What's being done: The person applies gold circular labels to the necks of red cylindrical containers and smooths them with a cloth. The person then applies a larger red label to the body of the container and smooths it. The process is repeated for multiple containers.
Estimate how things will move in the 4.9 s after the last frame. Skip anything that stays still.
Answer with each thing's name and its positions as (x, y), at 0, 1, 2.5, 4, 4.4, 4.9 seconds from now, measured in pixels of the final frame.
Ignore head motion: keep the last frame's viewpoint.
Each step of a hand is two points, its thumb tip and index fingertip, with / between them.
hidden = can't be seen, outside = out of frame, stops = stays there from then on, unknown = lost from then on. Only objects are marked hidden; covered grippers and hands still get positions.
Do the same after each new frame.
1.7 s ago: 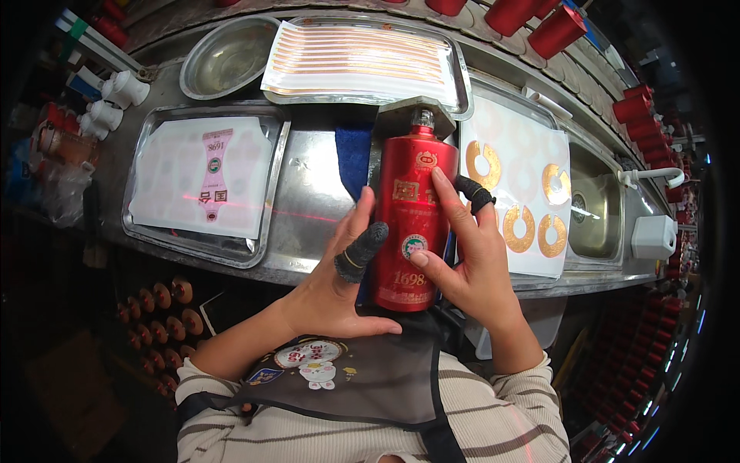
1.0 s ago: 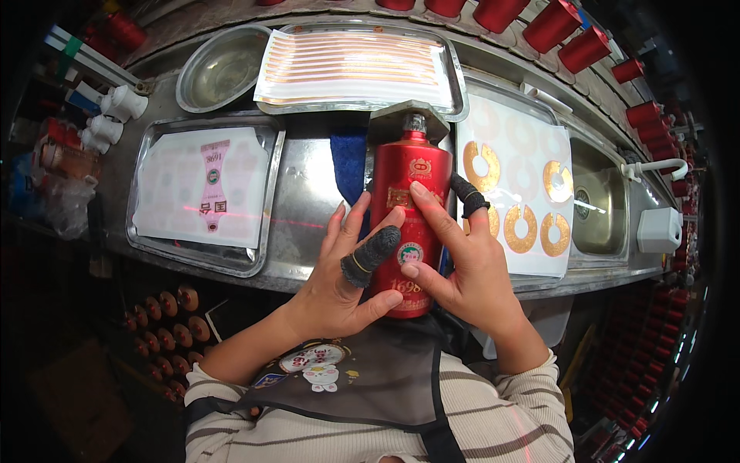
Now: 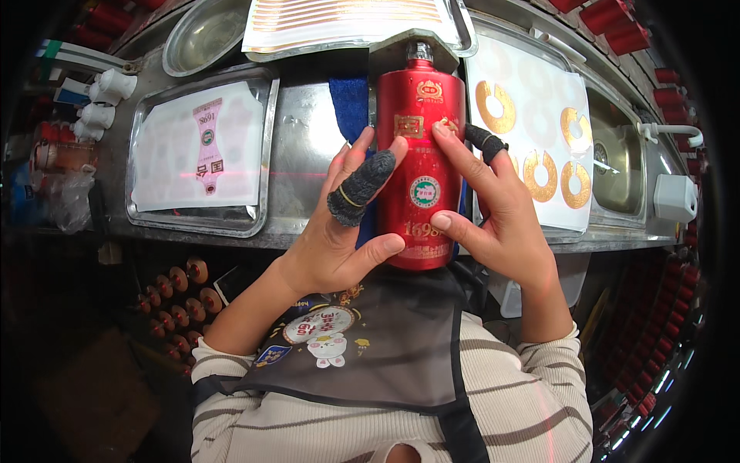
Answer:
dark blue squeegee card: hidden hidden hidden (425, 143) (452, 252) (492, 233)
left hand: (402, 246)/(386, 148) (409, 248)/(380, 137) (418, 249)/(401, 137) (397, 258)/(367, 150) (398, 254)/(371, 166) (412, 260)/(372, 168)
right hand: (436, 222)/(441, 131) (435, 233)/(463, 113) (425, 218)/(432, 124) (439, 174)/(436, 165) (434, 254)/(459, 229) (486, 218)/(508, 211)

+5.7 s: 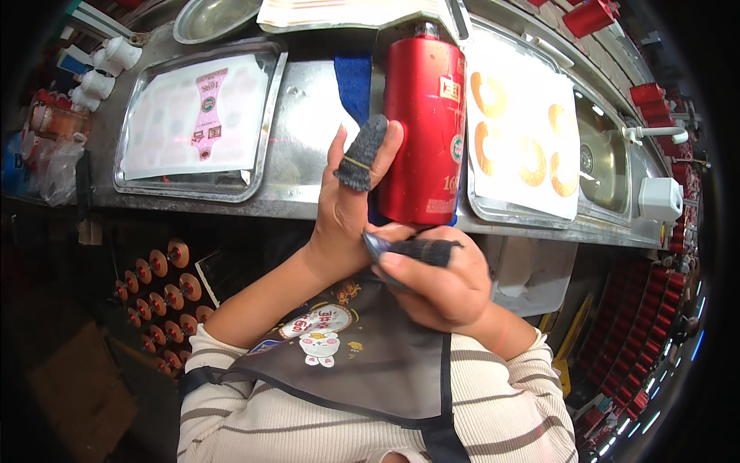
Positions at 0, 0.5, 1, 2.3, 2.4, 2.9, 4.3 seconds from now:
dark blue squeegee card: (391, 249) (460, 155) (497, 136) (471, 85) (451, 87) (464, 203) (502, 181)
left hand: (421, 222)/(391, 133) (416, 225)/(387, 134) (408, 221)/(375, 128) (435, 235)/(417, 206) (422, 236)/(408, 205) (410, 203)/(386, 208) (322, 124)/(295, 104)
right hand: (402, 257)/(397, 252) (447, 152)/(454, 131) (492, 118)/(507, 121) (467, 95)/(478, 87) (452, 98)/(460, 89) (456, 194)/(460, 185) (501, 163)/(506, 163)

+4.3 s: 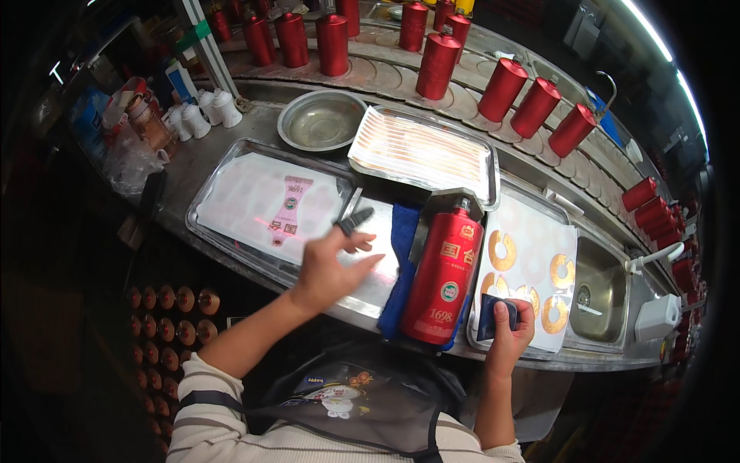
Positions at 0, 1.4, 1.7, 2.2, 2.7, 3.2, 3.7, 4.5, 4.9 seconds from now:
dark blue squeegee card: (496, 316) (542, 352) (480, 389) (475, 377) (465, 376) (463, 376) (464, 376) (464, 376) (475, 370)
thin gold label strip: hidden (491, 290) (431, 341) (432, 331) (425, 331) (427, 331) (429, 333) (425, 331) (436, 335)
left hand: (379, 254)/(364, 234) (453, 273)/(453, 224) (397, 330)/(390, 290) (399, 322)/(392, 286) (397, 320)/(389, 285) (400, 321)/(393, 284) (403, 323)/(396, 286) (396, 320)/(394, 287) (420, 324)/(407, 277)
right hand: (498, 303)/(502, 303) (524, 307)/(519, 315) (468, 347)/(468, 350) (466, 335)/(465, 341) (458, 334)/(458, 340) (454, 335)/(456, 340) (455, 335)/(458, 341) (456, 334)/(457, 333) (485, 330)/(487, 319)

